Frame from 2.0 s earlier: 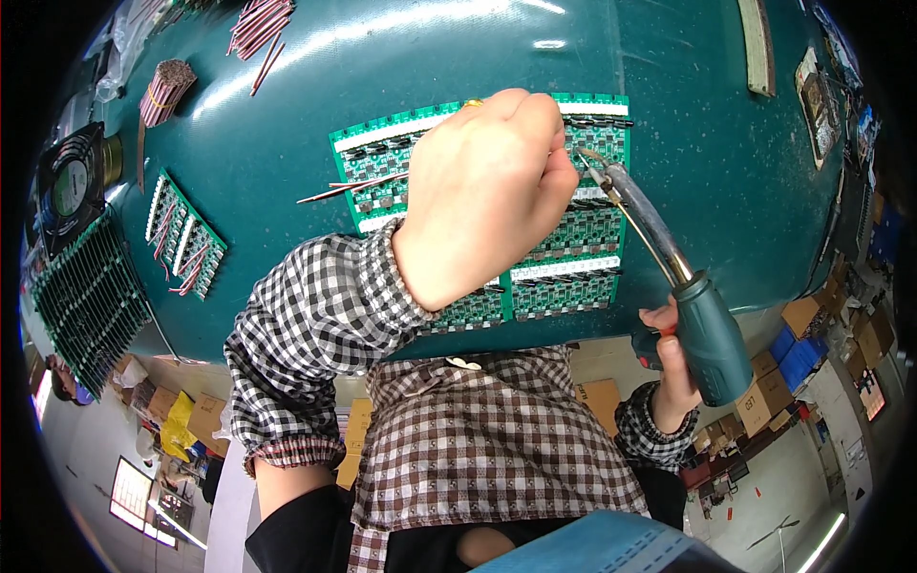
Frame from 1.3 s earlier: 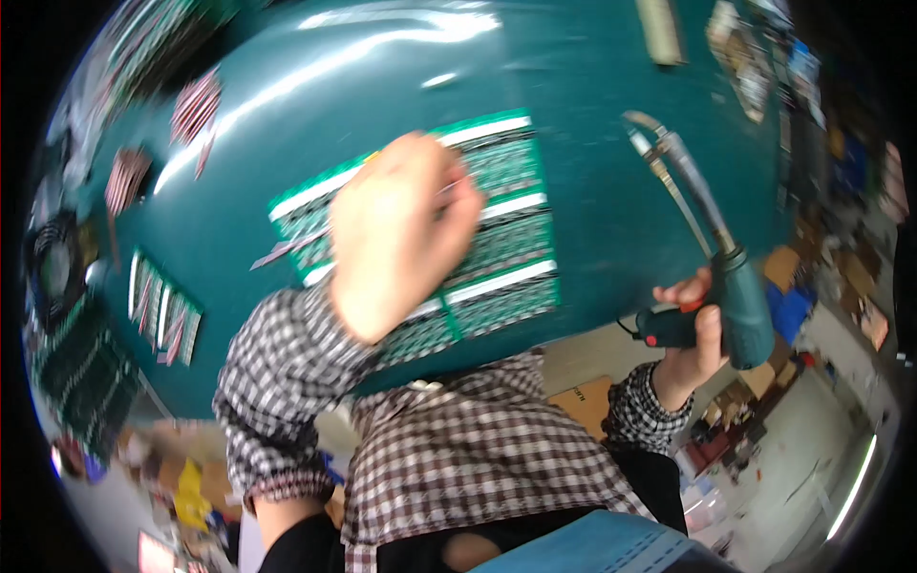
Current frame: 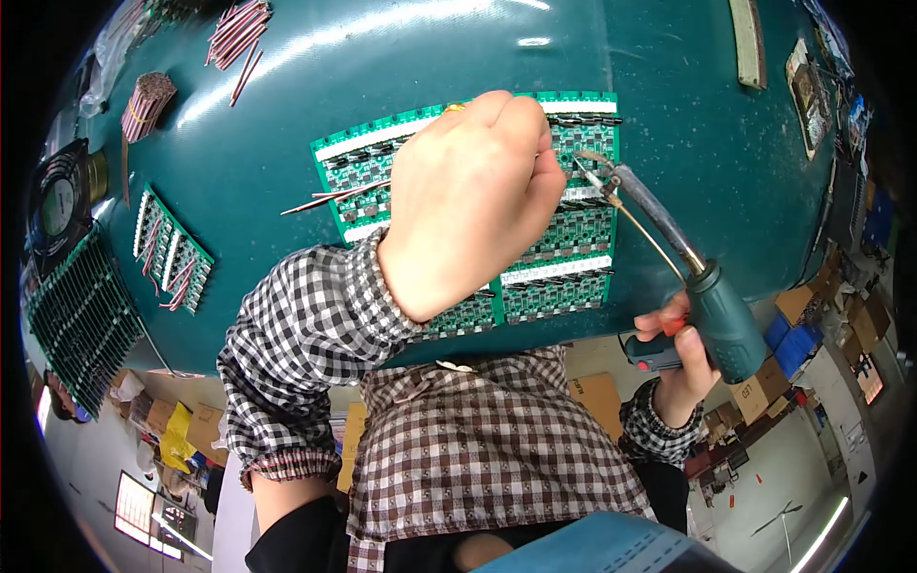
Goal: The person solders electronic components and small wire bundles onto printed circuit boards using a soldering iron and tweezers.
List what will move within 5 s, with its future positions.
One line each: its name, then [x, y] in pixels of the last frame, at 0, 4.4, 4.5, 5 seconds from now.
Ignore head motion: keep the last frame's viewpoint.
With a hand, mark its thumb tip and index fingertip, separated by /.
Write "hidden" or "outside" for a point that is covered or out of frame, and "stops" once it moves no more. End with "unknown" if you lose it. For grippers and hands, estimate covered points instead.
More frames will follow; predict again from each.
green soldering gun: [706, 285] [702, 295] [701, 293] [853, 369]
right hand: [681, 336]/[678, 289] [666, 345]/[679, 294] [665, 344]/[678, 293] [815, 339]/[824, 311]

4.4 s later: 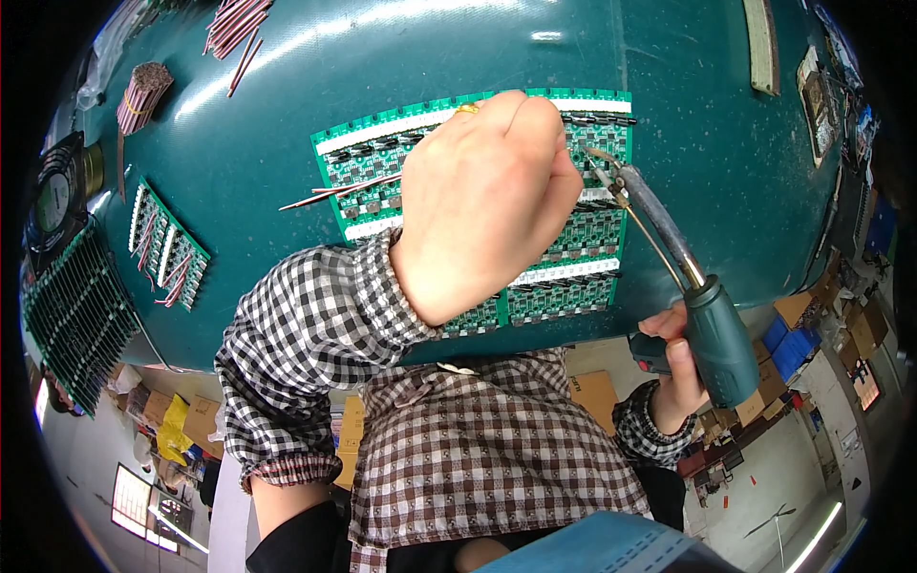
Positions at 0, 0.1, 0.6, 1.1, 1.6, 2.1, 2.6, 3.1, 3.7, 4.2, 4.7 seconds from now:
green soldering gun: [705, 298] [704, 296] [851, 376] [837, 252] [710, 289] [704, 288] [702, 290] [711, 296] [707, 297] stops
right hand: [668, 347]/[681, 296] [667, 347]/[681, 296] [814, 345]/[824, 317] [821, 272]/[821, 260] [685, 336]/[682, 298] [673, 335]/[673, 295] [671, 336]/[670, 296] [681, 342]/[681, 294] [676, 343]/[675, 303] [671, 344]/[676, 300] [665, 341]/[674, 294]

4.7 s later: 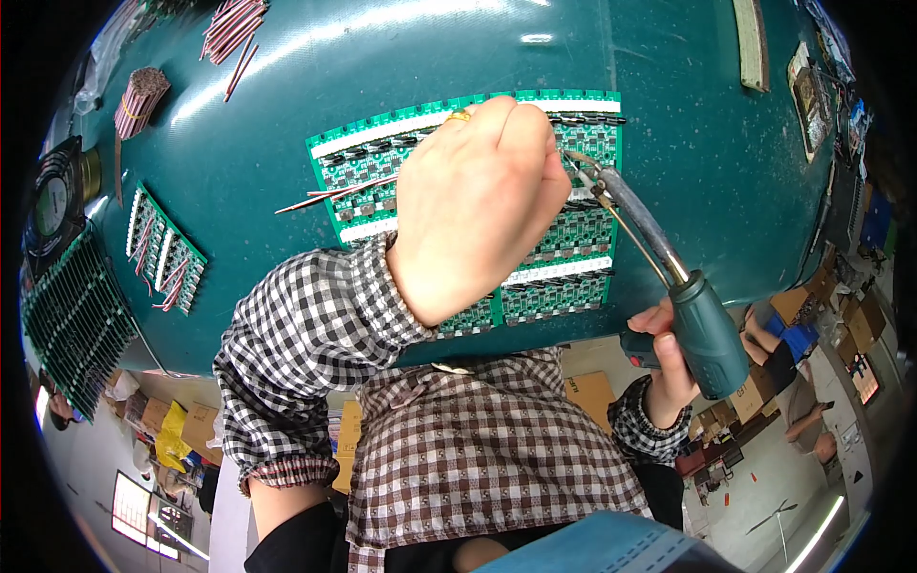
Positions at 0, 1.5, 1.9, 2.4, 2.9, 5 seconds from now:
green soldering gun: [691, 294] [732, 261] [738, 265] [738, 242] [733, 235] [693, 289]
short red and white wire: hidden [524, 166] [500, 150] [500, 150] [500, 150] hidden
short red and white wire: [242, 73] [242, 73] [255, 68] [265, 64] [398, 96] hidden
left hand: [535, 158]/[536, 151] [516, 172]/[517, 165] [281, 121]/[261, 108] [259, 74]/[243, 78] [373, 109]/[357, 103] [533, 146]/[533, 142]
right hand: [655, 339]/[663, 293] [723, 296]/[701, 264] [728, 298]/[704, 267] [727, 267]/[710, 245] [721, 265]/[701, 236] [651, 337]/[676, 287]

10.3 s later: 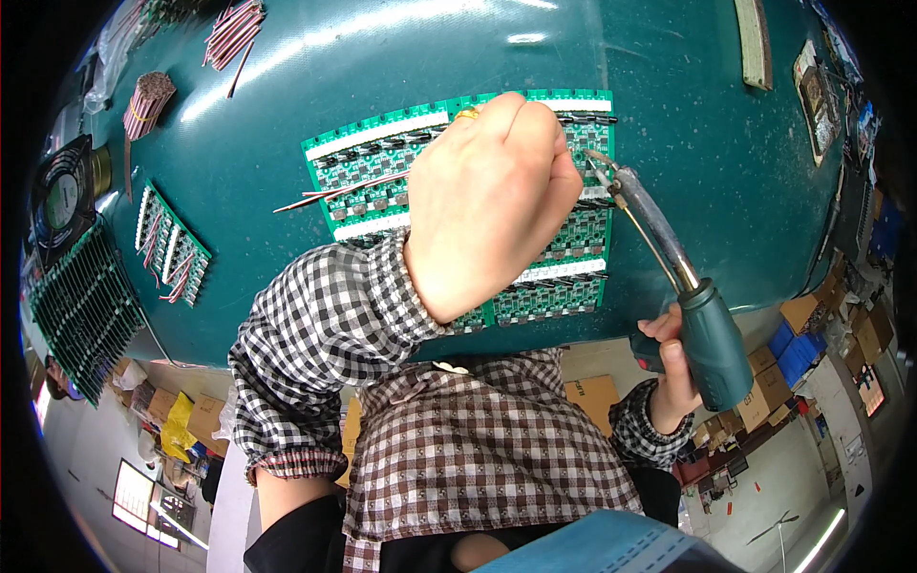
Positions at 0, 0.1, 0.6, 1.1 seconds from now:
green soldering gun: [699, 301] [698, 302] [740, 281] [753, 246]
left hand: [548, 156]/[546, 153] [549, 156]/[547, 154] [543, 159]/[542, 155] [245, 81]/[232, 87]
right hand: [664, 345]/[678, 295] [665, 345]/[678, 295] [717, 323]/[702, 281] [743, 272]/[720, 245]

